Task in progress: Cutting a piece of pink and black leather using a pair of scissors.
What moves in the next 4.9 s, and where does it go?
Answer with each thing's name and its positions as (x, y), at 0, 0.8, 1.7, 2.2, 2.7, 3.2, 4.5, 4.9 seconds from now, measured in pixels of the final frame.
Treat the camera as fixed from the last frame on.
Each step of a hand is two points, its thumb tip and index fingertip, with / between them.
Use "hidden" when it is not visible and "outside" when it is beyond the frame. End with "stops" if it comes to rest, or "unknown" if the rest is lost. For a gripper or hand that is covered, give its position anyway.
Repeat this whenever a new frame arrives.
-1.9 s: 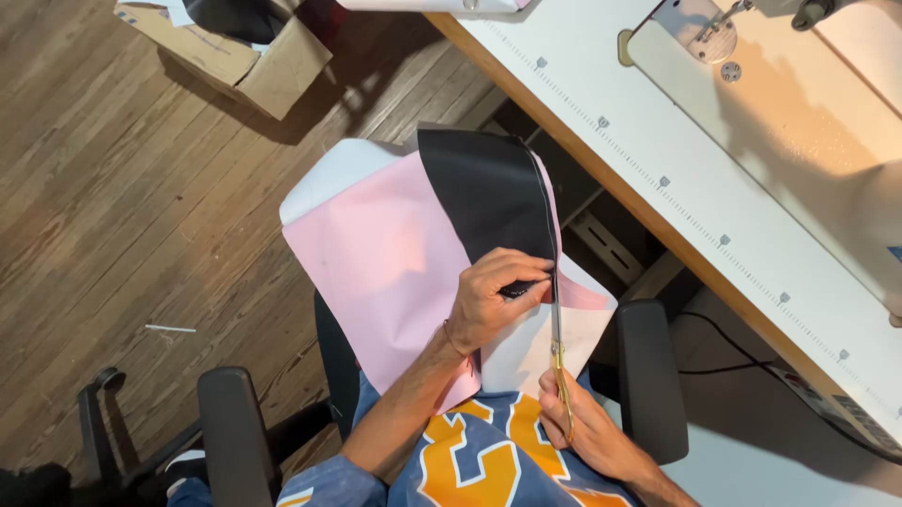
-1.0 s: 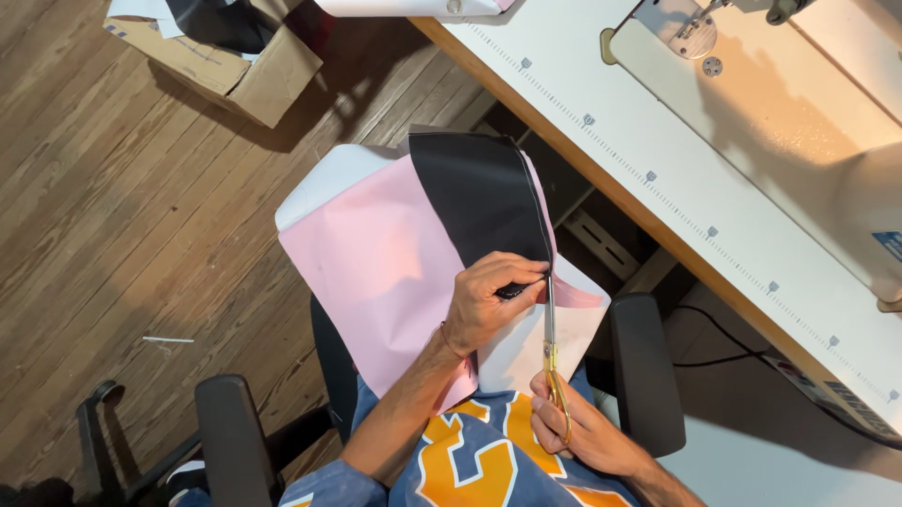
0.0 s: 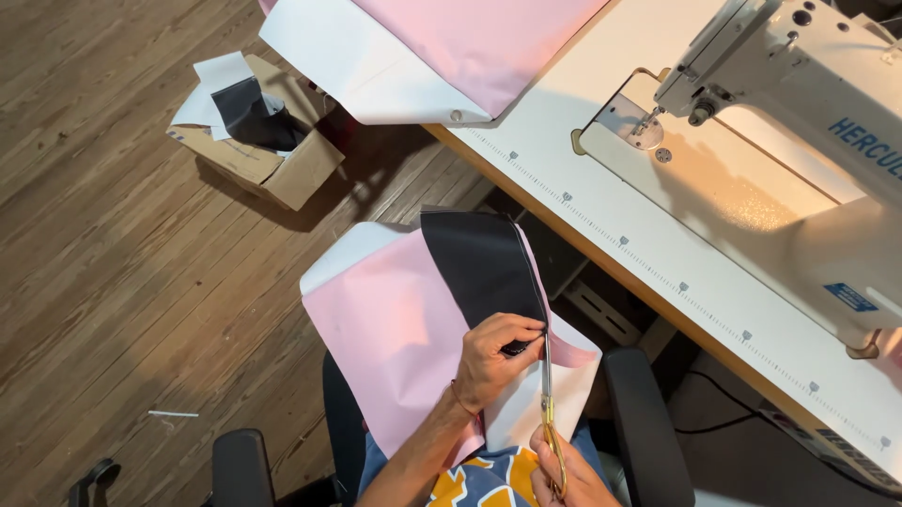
gold-handled scissors: (547, 406) (546, 409) (539, 406) (523, 397) (524, 388) (523, 387) (576, 334) (596, 345)
pink, black and white leather piece: (441, 327) (440, 330) (442, 326) (431, 315) stops
left hand: (541, 346)/(539, 338) (540, 347)/(537, 339) (532, 344)/(526, 340) (512, 334)/(504, 328) (511, 328)/(505, 322) (510, 327)/(503, 324) (515, 340)/(515, 323) (511, 336)/(517, 331)
right hand: (545, 442)/(533, 455) (532, 449)/(530, 461) (531, 442)/(526, 459) (520, 436)/(514, 445) (519, 424)/(513, 440) (512, 427)/(515, 443) (531, 333)/(548, 321) (520, 335)/(566, 343)

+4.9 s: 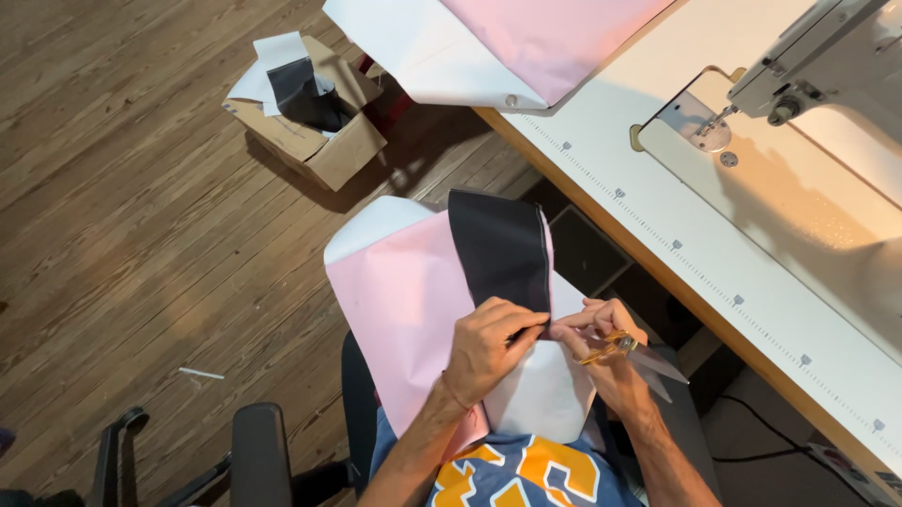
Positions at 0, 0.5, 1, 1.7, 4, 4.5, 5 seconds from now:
gold-handled scissors: (627, 348) (629, 345) (656, 369) (562, 406) hidden hidden (574, 403)
pink, black and white leather piece: (451, 299) (449, 300) (446, 304) (455, 296) (462, 309) stops
left hand: (539, 327)/(546, 322) (542, 331)/(541, 326) (542, 327)/(538, 321) (547, 322)/(548, 312) (533, 334)/(530, 328) (530, 341)/(526, 330) (538, 331)/(536, 321)
right hand: (547, 329)/(594, 342) (560, 332)/(596, 333) (575, 334)/(625, 335) (563, 441)/(556, 461) unknown

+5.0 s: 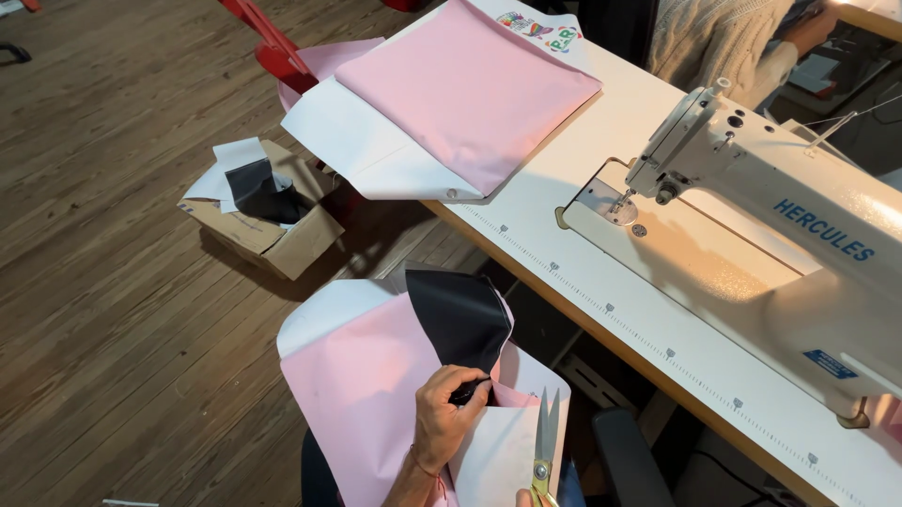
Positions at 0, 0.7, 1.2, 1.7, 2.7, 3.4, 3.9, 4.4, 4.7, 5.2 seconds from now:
gold-handled scissors: (543, 465) (579, 396) (582, 379) (540, 460) (534, 452) (539, 454) (539, 457) (622, 407) (587, 376) (608, 366)
pink, black and white leather piece: (417, 377) (423, 371) (424, 358) (413, 364) stops
left hand: (488, 387)/(485, 377) (501, 390)/(499, 381) (489, 386)/(486, 384) (500, 371)/(496, 364) (507, 378)/(505, 369) stops
right hand: (522, 479)/(548, 435) (521, 397)/(546, 369) (522, 393)/(551, 381) (560, 491)/outside (530, 497)/outside (544, 505)/outside (537, 504)/outside (571, 456)/(593, 431) (533, 390)/(566, 381) (563, 381)/(588, 385)

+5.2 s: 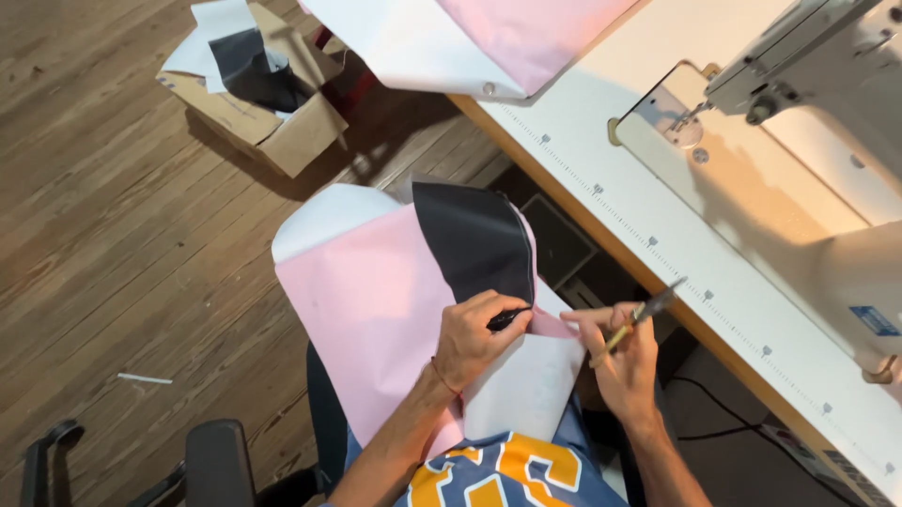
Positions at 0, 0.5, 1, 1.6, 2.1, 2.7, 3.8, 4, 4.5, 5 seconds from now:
gold-handled scissors: (638, 315) (571, 388) (539, 397) (538, 392) (537, 391) (539, 391) (608, 334) (613, 318) (561, 386) (546, 385)
right hand: (585, 326)/(613, 333) (579, 440)/(561, 433) (549, 430)/(534, 448) (536, 431)/(531, 443) (531, 428)/(524, 442) (532, 432)/(528, 442) (548, 328)/(573, 325) (565, 327)/(595, 326) (553, 432)/(546, 422) (549, 421)/(540, 427)

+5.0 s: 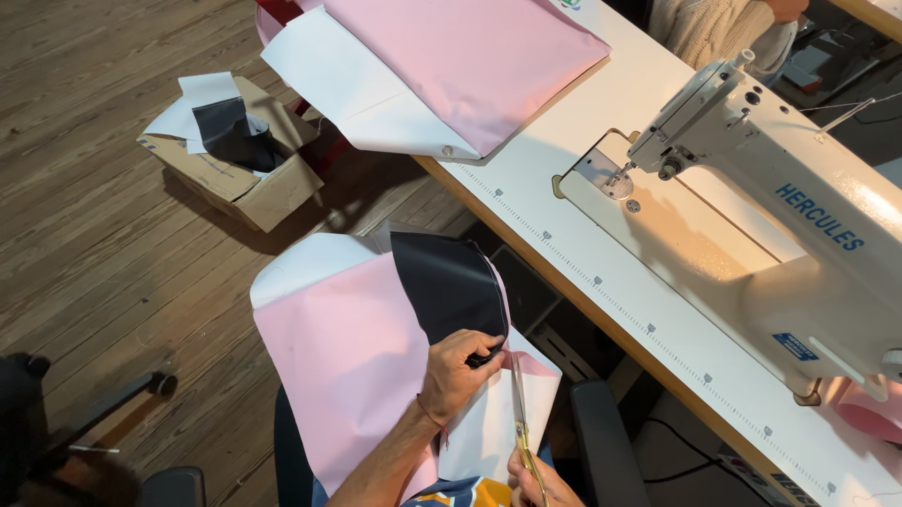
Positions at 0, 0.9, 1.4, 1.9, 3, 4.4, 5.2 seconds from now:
gold-handled scissors: (521, 431) (516, 425) (515, 425) (519, 426) (521, 427) (543, 410) (519, 424)
right hand: (525, 467)/(517, 476) (524, 464)/(506, 476) (524, 458)/(510, 477) (515, 462)/(511, 477) (514, 469)/(519, 480) (551, 439)/(534, 449) (523, 458)/(507, 477)

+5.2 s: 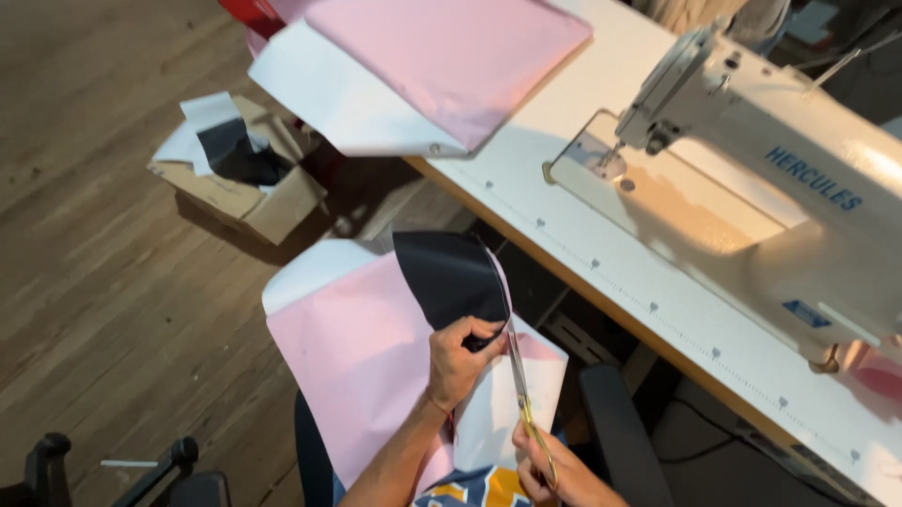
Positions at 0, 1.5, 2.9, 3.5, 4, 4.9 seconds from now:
gold-handled scissors: (526, 408) (520, 419) (631, 344) (530, 421) stops
left hand: (506, 348)/(495, 344) (508, 353)/(501, 344) (505, 341)/(501, 325) (508, 347)/(503, 335) (508, 349)/(505, 331) (500, 348)/(496, 325)
right hand: (531, 441)/(518, 460) (514, 456)/(511, 471) (574, 344)/(597, 364) (535, 448)/(527, 476) (528, 451)/(524, 469) (527, 461)/(534, 471)

